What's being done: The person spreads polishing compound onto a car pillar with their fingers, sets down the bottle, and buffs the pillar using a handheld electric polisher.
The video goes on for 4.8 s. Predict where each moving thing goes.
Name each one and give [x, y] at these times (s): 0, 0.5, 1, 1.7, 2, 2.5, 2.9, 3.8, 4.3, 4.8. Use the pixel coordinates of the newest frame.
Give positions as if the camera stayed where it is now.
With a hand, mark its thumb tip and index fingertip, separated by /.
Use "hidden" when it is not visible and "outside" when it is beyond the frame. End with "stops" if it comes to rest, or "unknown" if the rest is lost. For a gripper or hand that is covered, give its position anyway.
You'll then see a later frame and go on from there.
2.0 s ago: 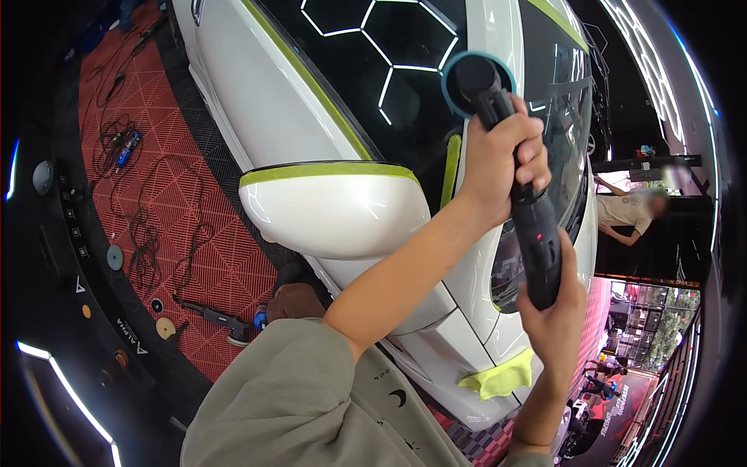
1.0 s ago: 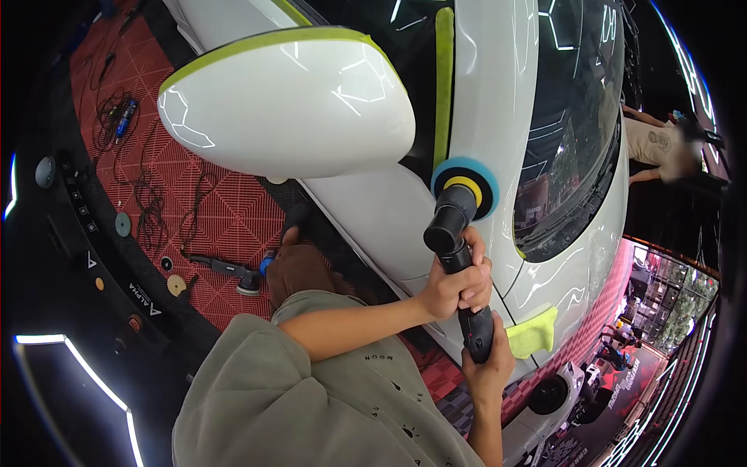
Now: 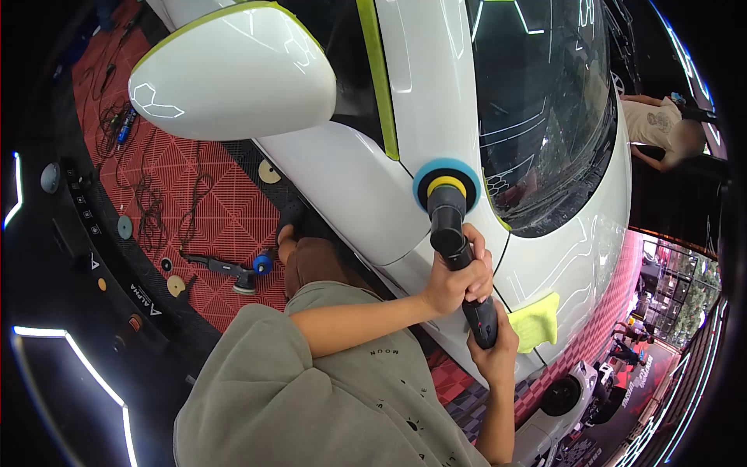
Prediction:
black electric polisher with blue pad: [461, 257] [460, 5] [480, 136] [488, 305] [503, 309] [491, 236] [497, 47] [491, 226] [489, 297] [496, 324]
left hand: [488, 264]/[478, 248] outside [519, 126]/[506, 104] [512, 312]/[510, 304] [526, 319]/[524, 313] [526, 235]/[522, 227] outside [538, 222]/[528, 211] [527, 295]/[519, 291] [530, 319]/[522, 317]
right hand: [472, 338]/[493, 297] [503, 173]/[533, 95] [480, 265]/[510, 214] [478, 366]/[498, 339] [479, 371]/[500, 345] [471, 325]/[497, 287] [497, 203]/[533, 132] [433, 325]/[460, 290] [437, 364]/[463, 336] [450, 387]/[474, 360]

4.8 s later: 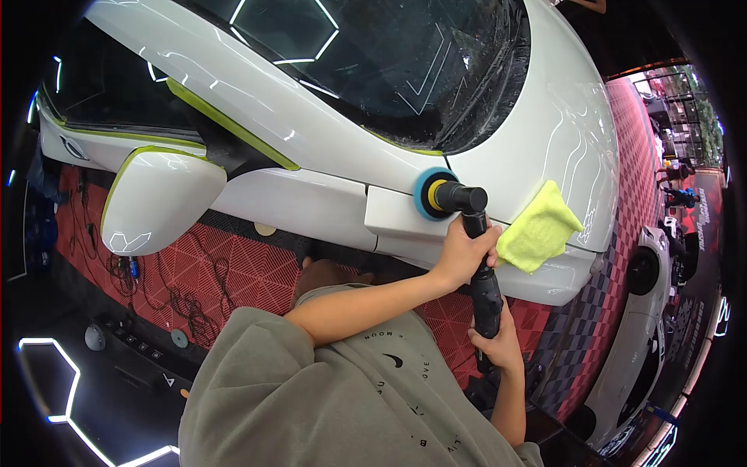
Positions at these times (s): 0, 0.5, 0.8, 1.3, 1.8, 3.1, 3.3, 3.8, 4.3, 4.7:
black electric polisher with blue pad: [476, 248] [486, 245] [459, 230] [478, 253] [477, 242] [339, 137] [267, 73] [179, 59] [360, 191] [469, 226]
left hand: [503, 225]/[492, 227] [509, 218]/[497, 220] [486, 209]/[475, 211] [504, 245]/[495, 239] [501, 237]/[491, 230] [352, 94]/[335, 103] [254, 7]/[246, 23] [139, 8]/[148, 18] [369, 165]/[356, 162] [492, 214]/[480, 211]
right hand: [471, 328]/[483, 291] [468, 331]/[480, 298] [448, 322]/[462, 285] [456, 327]/[476, 293] [465, 315]/[485, 282] [373, 271]/[381, 217] [325, 213]/[329, 152] [264, 150]/[255, 71] [416, 269]/[418, 223] [489, 295]/[497, 257]

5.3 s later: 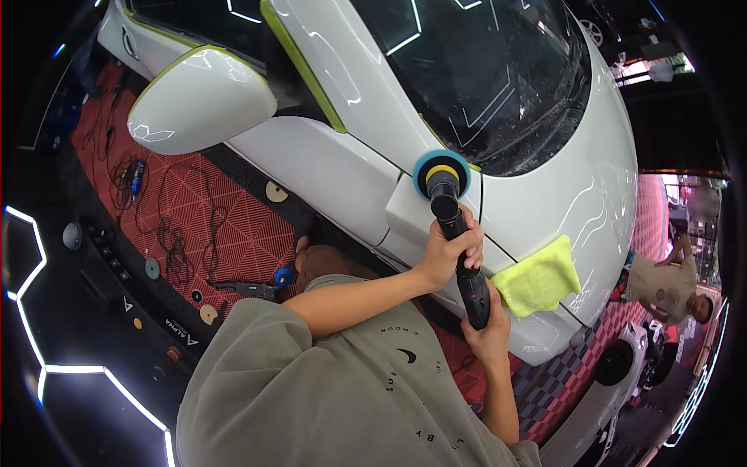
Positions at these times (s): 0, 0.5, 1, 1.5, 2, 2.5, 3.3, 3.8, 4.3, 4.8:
black electric polisher with blue pad: [456, 239] [367, 124] outside [312, 66] [363, 168] [418, 217] [506, 252] [476, 209] [406, 74] outside
left hand: [481, 232]/[469, 222] [370, 95]/[355, 90] outside [290, 22]/[288, 16] [357, 145]/[354, 137] [415, 202]/[410, 194] [522, 251]/[518, 246] [492, 194]/[489, 186] [416, 31]/[411, 25] outside
right hand: [468, 313]/[486, 276] [426, 225]/[434, 169] [328, 21]/outside [407, 170]/[396, 89] [437, 260]/[432, 197] [475, 289]/[475, 242] [508, 323]/[525, 291] [475, 296]/[491, 258] [414, 207]/[429, 159] [339, 100]/[360, 54]

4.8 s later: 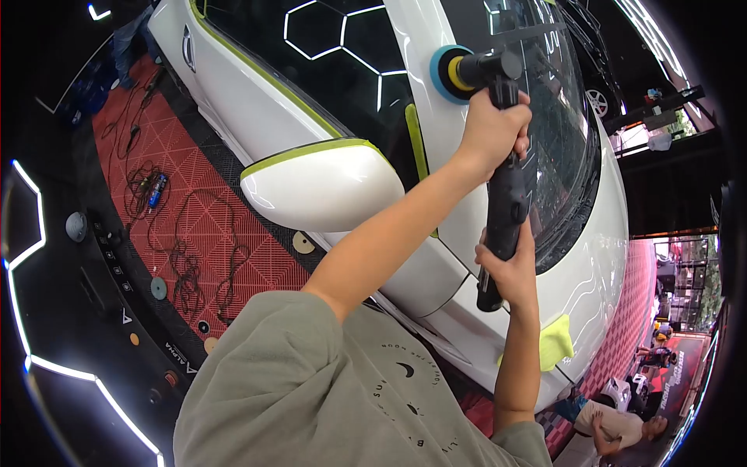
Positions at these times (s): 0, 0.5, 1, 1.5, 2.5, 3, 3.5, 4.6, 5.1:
black electric polisher with blue pad: [504, 149] [506, 291] [518, 339] [500, 323] [476, 207] [493, 312] [501, 337] [453, 159] [482, 166]
left hand: [528, 116]/[525, 104] [530, 279]/[529, 269] [539, 327]/[538, 320] [523, 321]/[523, 313] [502, 189]/[504, 174] [515, 311]/[515, 304] [521, 342]/[522, 332] [460, 135]/[461, 111] [498, 141]/[484, 128]
right hand: [482, 247]/[498, 213] [470, 358]/[486, 331] [484, 390]/[500, 367] [475, 377]/[497, 353] [475, 289]/[498, 249] [486, 366]/[504, 340] [496, 386]/[513, 363] [490, 258]/[502, 202] [516, 255]/[525, 206]

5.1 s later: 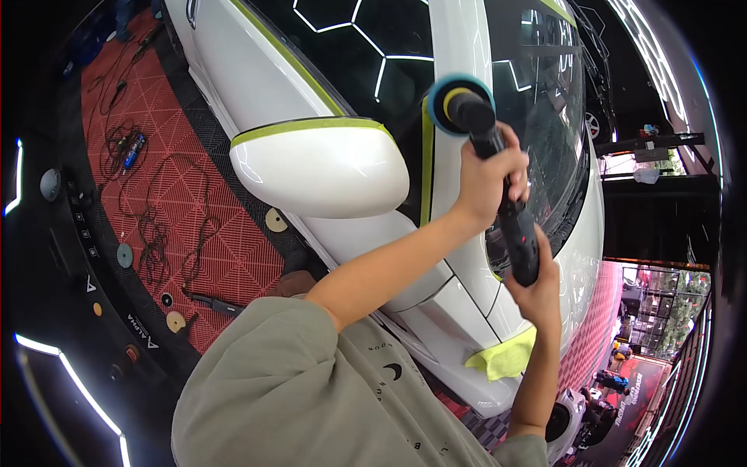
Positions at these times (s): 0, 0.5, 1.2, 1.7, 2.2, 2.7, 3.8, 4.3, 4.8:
black electric polisher with blue pad: [498, 175] [469, 302] [492, 253] [537, 126] [491, 310] [505, 340] [530, 164] [489, 320] [492, 357]
left hand: [525, 155]/[513, 139] [491, 311]/[487, 305] [524, 244]/[510, 248] [562, 80]/[554, 87] [524, 300]/[513, 306] [531, 328]/[522, 331] [574, 115]/[561, 120] [522, 309]/[512, 306] [518, 350]/[510, 349]
right hand: [513, 268]/[530, 221] [484, 357]/[497, 328] [495, 319]/[511, 284] [527, 226]/[545, 176] [459, 369]/[474, 344] [472, 393]/[492, 365] [498, 253]/[545, 191] [451, 378]/[485, 344] [457, 402]/[487, 379]

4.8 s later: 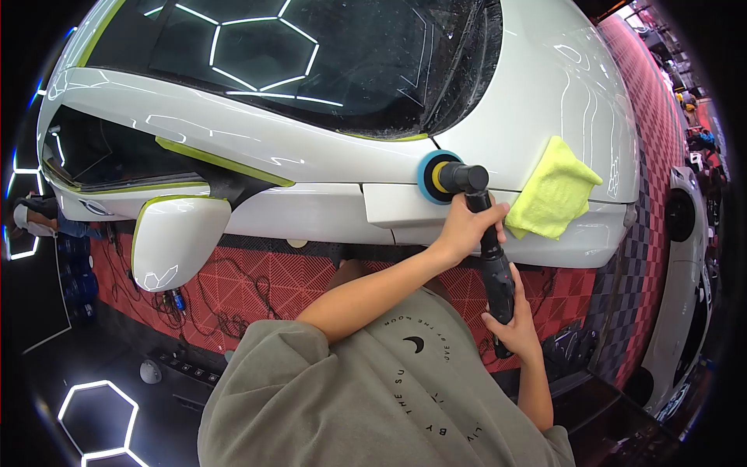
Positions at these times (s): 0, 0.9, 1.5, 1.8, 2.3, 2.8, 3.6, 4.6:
black electric polisher with blue pad: [484, 233] [459, 235] [467, 219] [478, 233] [331, 235] [431, 232] [491, 229] [459, 202]
left hand: [507, 204]/[493, 210] [480, 219]/[466, 220] [488, 187]/[475, 197] [497, 218]/[483, 218] [316, 212]/[312, 216] [437, 230]/[419, 223] [508, 224]/[493, 217] [478, 164]/[460, 180]
right hand: [486, 312]/[510, 260] [482, 309]/[499, 264] [475, 304]/[499, 246] [488, 310]/[508, 262] [417, 274]/[399, 223] [491, 286]/[491, 254] [513, 293]/[520, 265] [455, 296]/[463, 288]

